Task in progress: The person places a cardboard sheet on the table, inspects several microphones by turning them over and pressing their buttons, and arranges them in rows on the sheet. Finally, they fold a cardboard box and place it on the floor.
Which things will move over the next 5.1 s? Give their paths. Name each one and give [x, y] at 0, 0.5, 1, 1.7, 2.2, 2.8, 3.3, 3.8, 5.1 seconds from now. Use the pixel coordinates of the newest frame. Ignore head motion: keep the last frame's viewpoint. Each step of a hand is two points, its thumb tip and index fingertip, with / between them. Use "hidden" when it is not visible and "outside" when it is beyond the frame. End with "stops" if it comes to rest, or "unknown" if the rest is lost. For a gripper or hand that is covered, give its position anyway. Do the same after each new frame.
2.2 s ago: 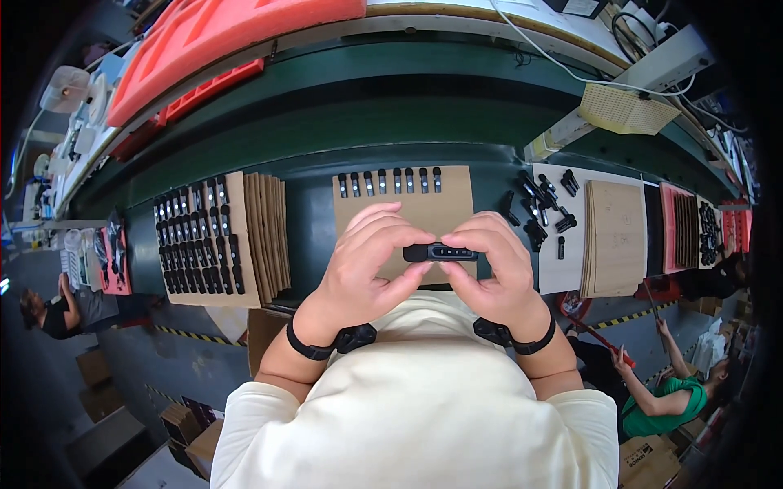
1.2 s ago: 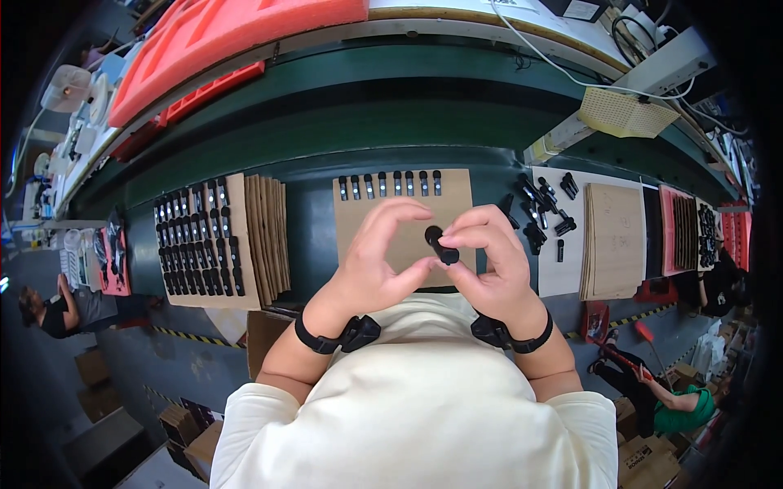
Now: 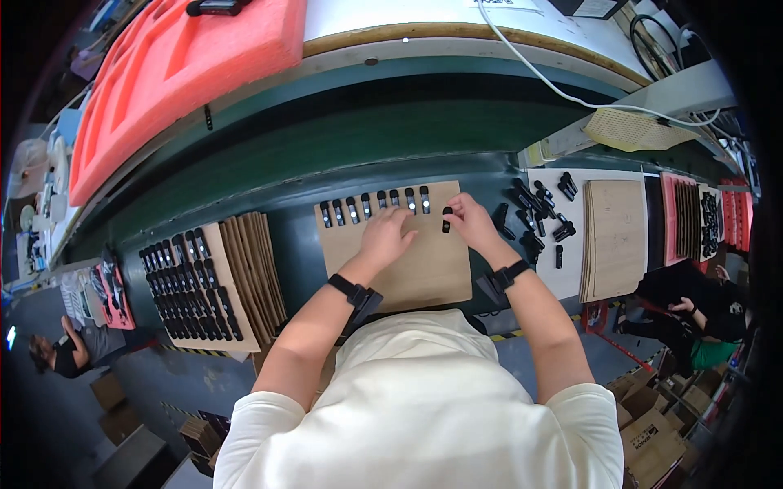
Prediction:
small black microphone: [447, 220] [438, 201] stops
small black microphone: [503, 221] [503, 221] [503, 221] [497, 219] [489, 221] [450, 334] [446, 348] [451, 347] [456, 202]
left hand: [413, 235]/[409, 215] [425, 216]/[429, 184] [426, 217]/[429, 187] [379, 255]/[373, 231] [380, 268]/[375, 244] [434, 332]/[440, 309] [429, 338]/[437, 321] [435, 327]/[440, 311] [431, 229]/[430, 201]
right hand: [445, 217]/[450, 206] [439, 195]/[440, 188] [440, 196]/[442, 186] [507, 216]/[499, 207] [490, 229]/[490, 218] [455, 326]/[454, 312] [452, 331]/[458, 321] [454, 335]/[459, 324] [451, 198]/[454, 192]

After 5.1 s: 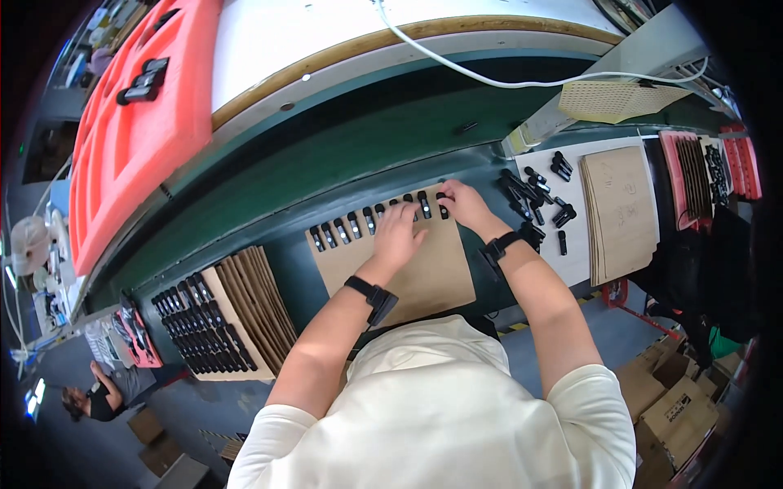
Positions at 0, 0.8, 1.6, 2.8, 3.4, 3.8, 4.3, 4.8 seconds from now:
small black microphone: hidden hidden [490, 289] [490, 289] [481, 292] [497, 331] [535, 372] [547, 287]
left hand: [423, 237]/[416, 209] [423, 221]/[423, 190] [441, 274]/[447, 247] [427, 391]/[421, 354] [434, 382]/[422, 341] [434, 388]/[423, 350] [426, 375]/[411, 368] [384, 330]/[381, 334]
right hand: [440, 201]/[442, 194] [432, 195]/[432, 189] [495, 337]/[497, 332] [492, 323]/[492, 318] [481, 295]/[482, 292] [497, 335]/[496, 335] [532, 371]/[533, 368] [543, 290]/[549, 282]

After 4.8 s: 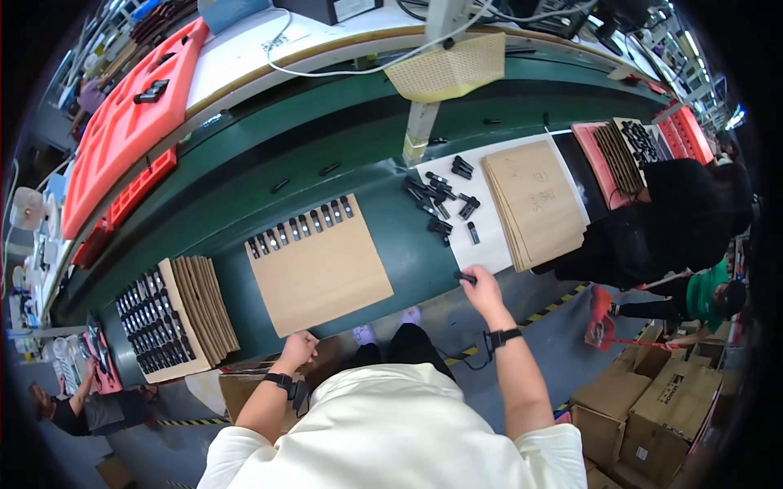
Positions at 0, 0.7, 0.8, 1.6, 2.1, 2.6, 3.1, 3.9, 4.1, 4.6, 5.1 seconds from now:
small black microphone: [329, 169] [329, 169] [329, 169] [329, 169] [299, 189] [355, 225] [348, 246] [305, 270] [306, 275] stops
small black microphone: [280, 185] [280, 185] [280, 185] [280, 185] [280, 185] [240, 209] [237, 227] [254, 296] stops
left hand: [317, 340]/[316, 346] [298, 340]/[299, 347] [298, 345]/[300, 351] [262, 294]/[263, 297] [241, 262]/[240, 263] [244, 216]/[238, 210] [239, 234]/[241, 227] [258, 306]/[245, 287] stops
right hand: [464, 281]/[468, 273] [435, 155]/[435, 144] [430, 153]/[428, 142] [390, 192]/[386, 179] [300, 192]/[298, 183] [351, 233]/[350, 222] [345, 254]/[345, 243] [303, 284]/[295, 264] [304, 288]/[296, 267] stops

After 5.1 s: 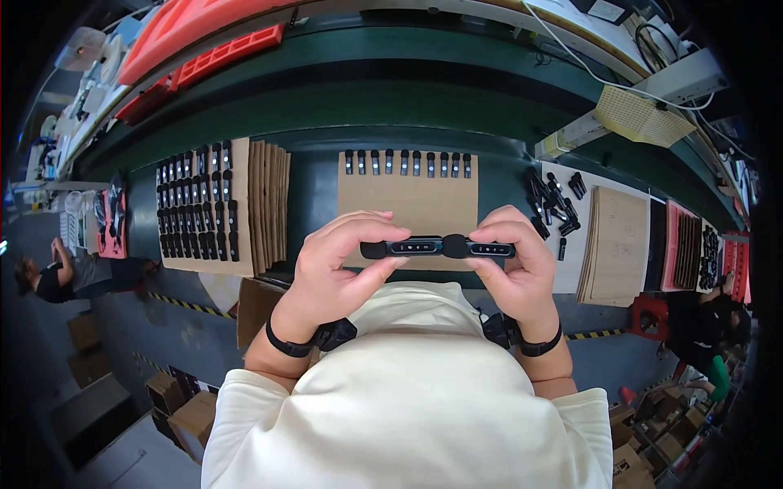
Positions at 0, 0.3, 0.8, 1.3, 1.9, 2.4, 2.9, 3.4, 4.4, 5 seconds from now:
small black microphone: [477, 248] [477, 245] [450, 231] [436, 229] [436, 230] [420, 222] [375, 210] [365, 197] [362, 187] [362, 187]
small black microphone: [401, 247] [401, 244] [409, 232] [419, 224] [416, 226] [402, 223] [342, 207] [349, 199] [347, 187] [348, 186]
small black microphone: hidden hidden hidden hidden hidden hidden hidden [409, 94] [409, 94] [428, 103]
left hand: [397, 260]/[399, 235] [397, 256]/[399, 233] [409, 244]/[414, 214] [421, 231]/[428, 196] [421, 236]/[419, 210] [409, 230]/[407, 212] [348, 214]/[346, 203] [354, 220]/[355, 212] [351, 212]/[351, 201] [344, 229]/[342, 219]
right hand: [468, 261]/[476, 238] [467, 259]/[474, 237] [449, 248]/[453, 207] [436, 237]/[436, 194] [436, 238]/[438, 214] [421, 233]/[419, 213] [380, 220]/[379, 208] [372, 215]/[368, 206] [394, 179]/[392, 163] [446, 127]/[446, 116]

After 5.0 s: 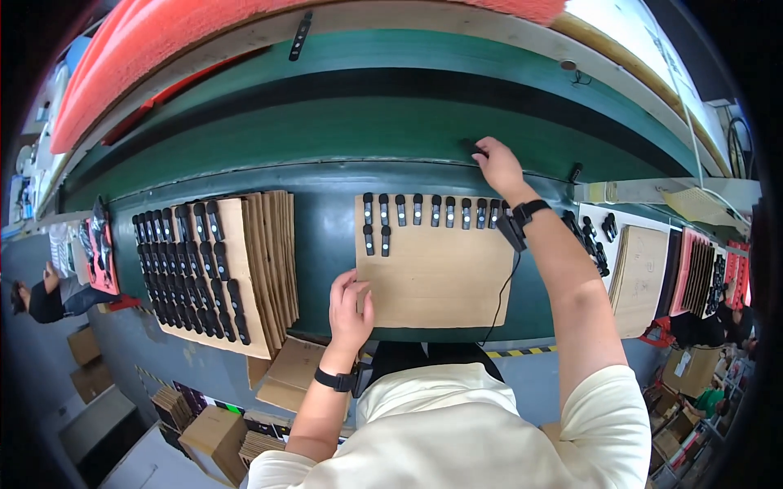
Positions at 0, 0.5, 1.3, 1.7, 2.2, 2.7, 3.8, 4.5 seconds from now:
small black microphone: [475, 148] [563, 399] outside outside outside [548, 460] [401, 245] [403, 241]
small black microphone: [575, 172] [575, 172] [575, 172] [575, 172] [575, 172] [575, 172] [575, 172] [468, 158]
left hand: [367, 293]/[365, 284] [443, 325]/[445, 304] [504, 417]/[522, 410] [500, 410]/[520, 409] [503, 396]/[516, 399] [491, 367]/[494, 361] [379, 264]/[362, 234] [381, 263]/[358, 235]
right hand: [477, 159]/[478, 145] [497, 313]/[500, 294] [523, 409]/[544, 411] [519, 413]/[540, 402] [537, 385]/[538, 367] [511, 380]/[525, 372] [403, 265]/[401, 257] [462, 177]/[464, 162]

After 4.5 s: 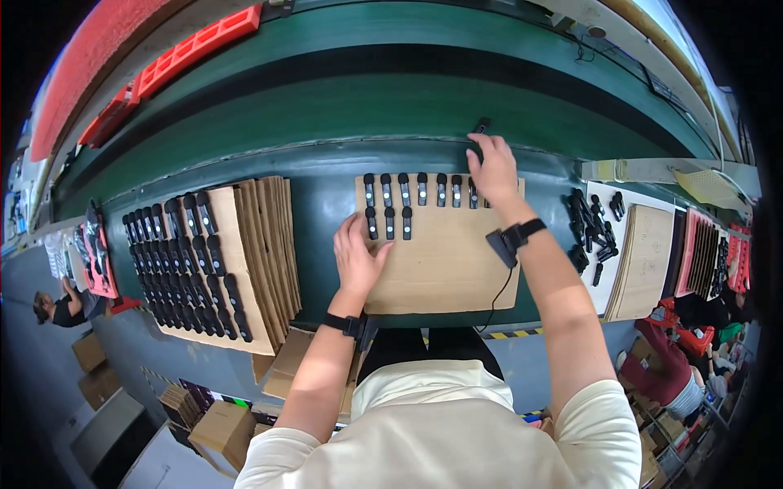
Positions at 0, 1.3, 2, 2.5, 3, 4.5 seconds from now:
small black microphone: [478, 132] [617, 464] [605, 474] [604, 475] [598, 471] [444, 223]
left hand: [387, 245]/[363, 217] [530, 372]/[549, 348] [530, 390]/[550, 383] [536, 394]/[552, 385] [537, 387]/[546, 375] [410, 288]/[403, 273]
right hand: [470, 154]/[472, 138] [544, 367]/[562, 360] [552, 382]/[577, 384] [551, 381]/[575, 385] [554, 392]/[580, 384] [422, 240]/[419, 233]

